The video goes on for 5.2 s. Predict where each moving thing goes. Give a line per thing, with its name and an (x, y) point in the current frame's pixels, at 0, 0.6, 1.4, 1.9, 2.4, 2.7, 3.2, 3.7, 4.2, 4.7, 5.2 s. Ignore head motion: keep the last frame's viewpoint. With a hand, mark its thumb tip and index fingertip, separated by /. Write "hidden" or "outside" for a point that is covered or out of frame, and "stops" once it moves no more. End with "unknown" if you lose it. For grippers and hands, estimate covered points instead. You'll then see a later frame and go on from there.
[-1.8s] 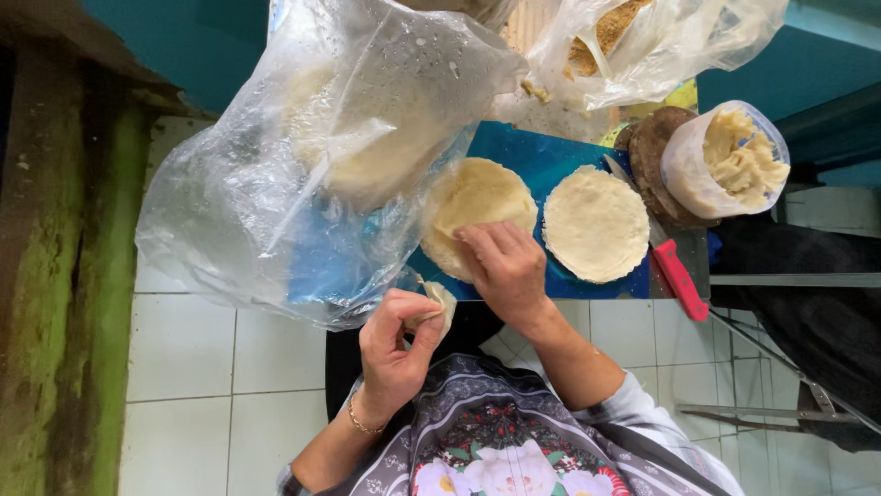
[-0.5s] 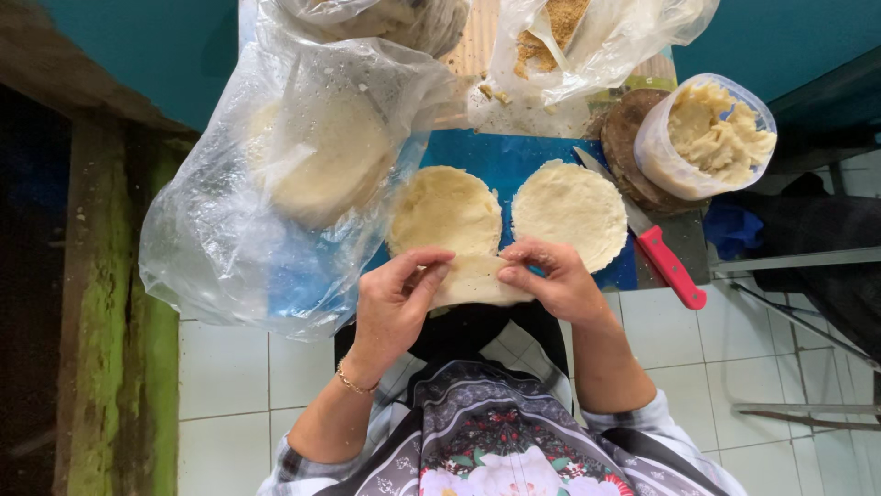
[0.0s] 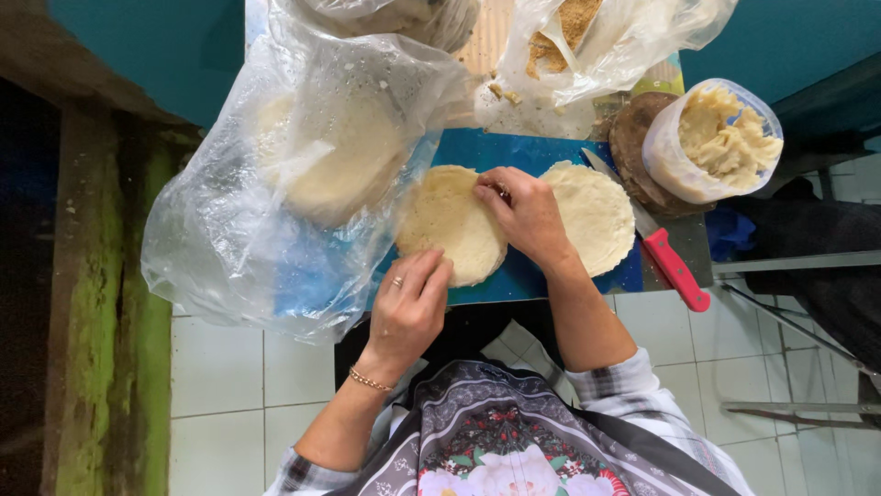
thin round dough wrapper: (589, 218) (589, 218) (589, 218) (589, 218) (589, 218) (589, 218) (589, 218) (589, 218) (587, 211) (590, 209) (591, 196)
left hand: (442, 277)/(447, 259) (454, 283)/(461, 263) (453, 291)/(461, 267) (455, 290)/(461, 265) (433, 267)/(424, 252) (419, 268)/(414, 251) (519, 298)/(528, 275) (518, 299)/(528, 275) (527, 272)/(534, 248) (536, 243)/(543, 218) (532, 214)/(538, 205)
right hand: (478, 191)/(481, 183) (483, 179)/(485, 169) (469, 260)/(470, 241) (503, 212)/(507, 201) (486, 227)/(489, 215) (456, 284)/(460, 257) (542, 270)/(550, 259) (539, 267)/(548, 261) (551, 257)/(558, 250) (559, 243)/(564, 233) (552, 234)/(555, 216)

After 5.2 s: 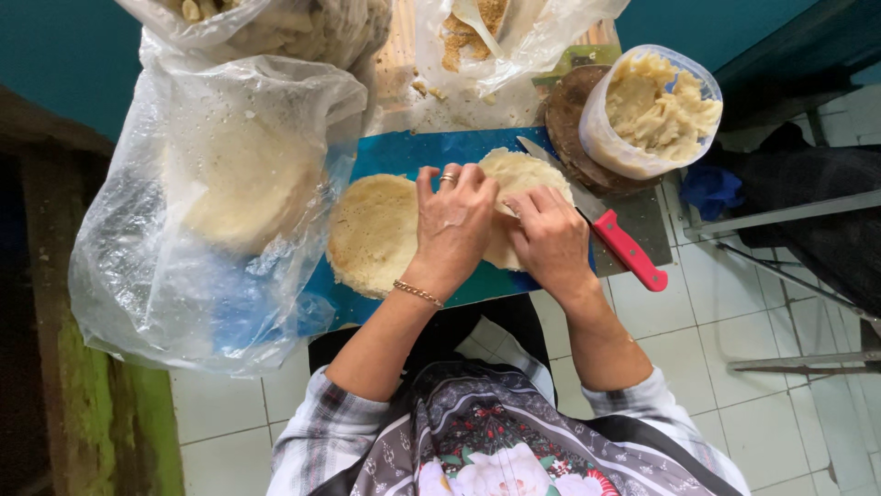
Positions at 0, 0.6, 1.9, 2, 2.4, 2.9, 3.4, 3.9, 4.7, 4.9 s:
thin round dough wrapper: (524, 182) (528, 166) (636, 177) (618, 189) (416, 274) (393, 242) (383, 241) stops
thin round dough wrapper: hidden hidden (515, 220) (515, 220) (515, 220) (515, 220) (515, 220) (515, 220) (515, 208) (514, 200)
left hand: (485, 203)/(489, 193) (502, 174)/(506, 174) (604, 149)/(599, 138) (582, 158)/(576, 146) (386, 256)/(382, 245) (359, 238)/(354, 206) (385, 271)/(382, 257) (470, 277)/(478, 260) (491, 271)/(490, 249) (503, 262)/(509, 243)
right hand: (510, 221)/(508, 202) (501, 188)/(515, 170) (671, 160)/(671, 163) (665, 169)/(659, 174) (462, 221)/(461, 221) (428, 195)/(427, 174) (469, 231)/(475, 219) (502, 266)/(511, 255) (547, 192)/(557, 189) (546, 177)/(554, 173)

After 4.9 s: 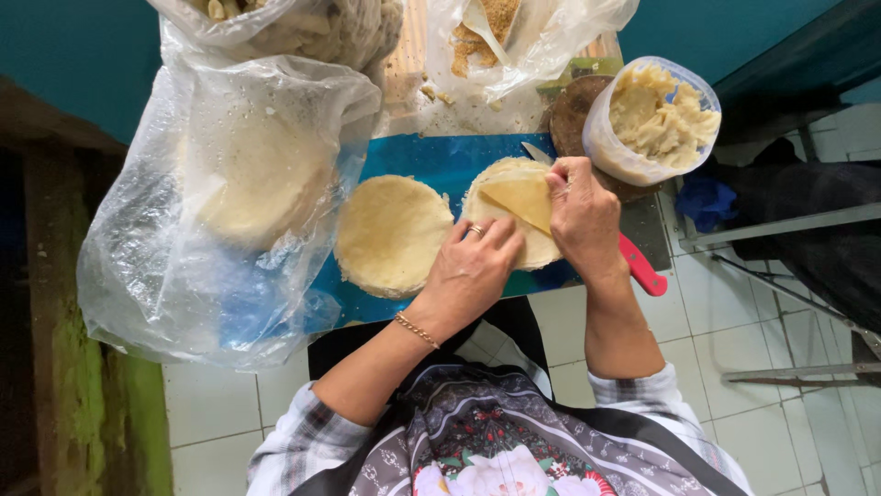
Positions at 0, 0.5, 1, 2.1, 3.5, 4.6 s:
thin round dough wrapper: (520, 196) (559, 170) (520, 239) (471, 261) (464, 311) (431, 319)
left hand: (505, 259)/(511, 240) (498, 261)/(511, 237) (484, 228)/(472, 179) (463, 267)/(469, 254) (467, 272)/(464, 264) (437, 282)/(442, 277)
right hand: (549, 176)/(557, 173) (585, 146)/(595, 145) (548, 218)/(563, 201) (483, 290)/(490, 282) (497, 280)/(503, 262) (483, 304)/(478, 258)

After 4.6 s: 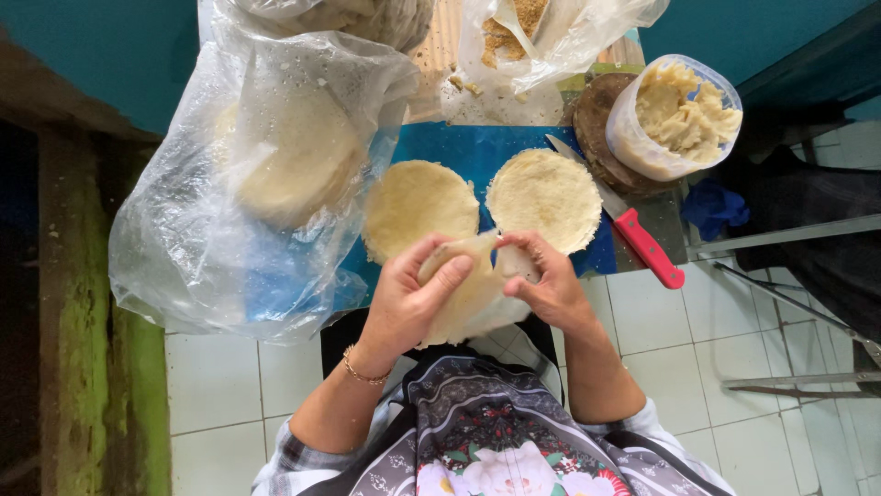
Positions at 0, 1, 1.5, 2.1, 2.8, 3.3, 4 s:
thin round dough wrapper: (468, 289) (523, 274) (506, 252) (506, 260) (415, 246) (471, 266) (439, 225)
thin round dough wrapper: hidden hidden hidden hidden (559, 225) (568, 203) (568, 203)
left hand: (465, 263)/(469, 258) (503, 282)/(499, 268) (499, 284)/(478, 245) (501, 267)/(499, 247) (392, 244)/(375, 235) (475, 257)/(457, 246) (413, 213)/(402, 202)
right hand: (505, 288)/(499, 245) (501, 290)/(519, 251) (550, 290)/(537, 286) (520, 284)/(533, 255) (625, 185)/(624, 187) (506, 290)/(496, 236) (458, 192)/(459, 182)

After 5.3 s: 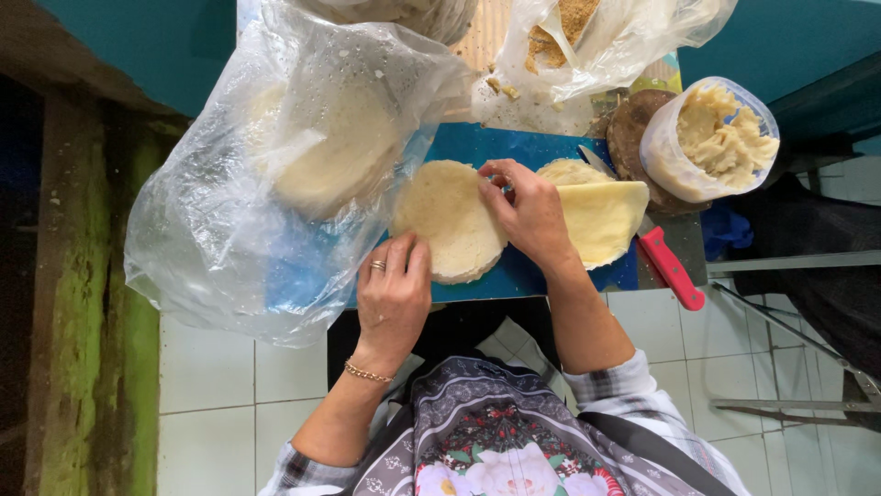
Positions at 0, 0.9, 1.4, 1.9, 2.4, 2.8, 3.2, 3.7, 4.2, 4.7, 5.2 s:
thin round dough wrapper: (449, 220) (476, 246) (472, 296) (462, 227) (455, 217) stops
thin round dough wrapper: (600, 220) (600, 220) (600, 220) (600, 220) (600, 220) (600, 220) (600, 220) (602, 222) (579, 272) (570, 263) (540, 233)
left hand: (421, 260)/(422, 243) (447, 245)/(477, 231) (468, 280)/(482, 278) (428, 219)/(428, 180) (438, 234)/(443, 206) (441, 268)/(444, 250) (495, 280)/(501, 263) (542, 254)/(557, 241) (561, 244)/(568, 231) (520, 248)/(525, 244) (525, 232)/(512, 194)
right hand: (482, 182)/(485, 174) (487, 276)/(479, 252) (489, 260)/(484, 253) (477, 183)/(481, 188) (484, 178)/(485, 160) (500, 202)/(504, 185) (572, 267)/(581, 253) (602, 257)/(604, 245) (614, 230)/(620, 209) (599, 233)/(594, 234) (529, 276)/(547, 246)

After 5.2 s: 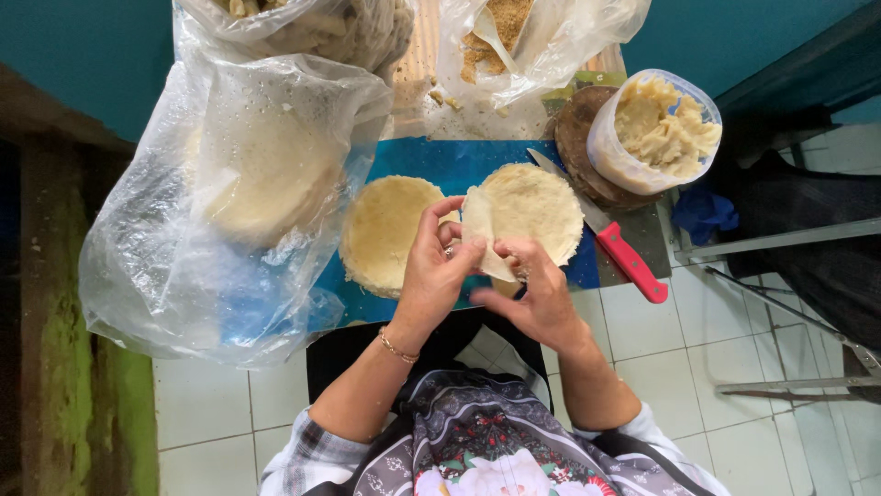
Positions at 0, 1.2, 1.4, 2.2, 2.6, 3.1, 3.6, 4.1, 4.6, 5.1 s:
thin round dough wrapper: (486, 241) (517, 284) (511, 285) (499, 285) (501, 294) (471, 286) (502, 346) (460, 295) (397, 217) (397, 231)
left hand: (480, 240)/(466, 203) (460, 301)/(468, 311) (456, 297)/(464, 309) (451, 305)/(452, 295) (469, 312)/(452, 258) (461, 315)/(461, 257) (457, 329)/(457, 323) (428, 275)/(426, 273) (380, 269)/(382, 238) (374, 288)/(372, 257)
right hand: (490, 282)/(504, 251) (566, 246)/(544, 250) (559, 248)/(541, 250) (558, 289)/(540, 251) (559, 261)/(555, 230) (497, 327)/(504, 309) (533, 292)/(529, 288) (510, 255)/(504, 249) (446, 257)/(442, 248) (444, 294)/(435, 275)

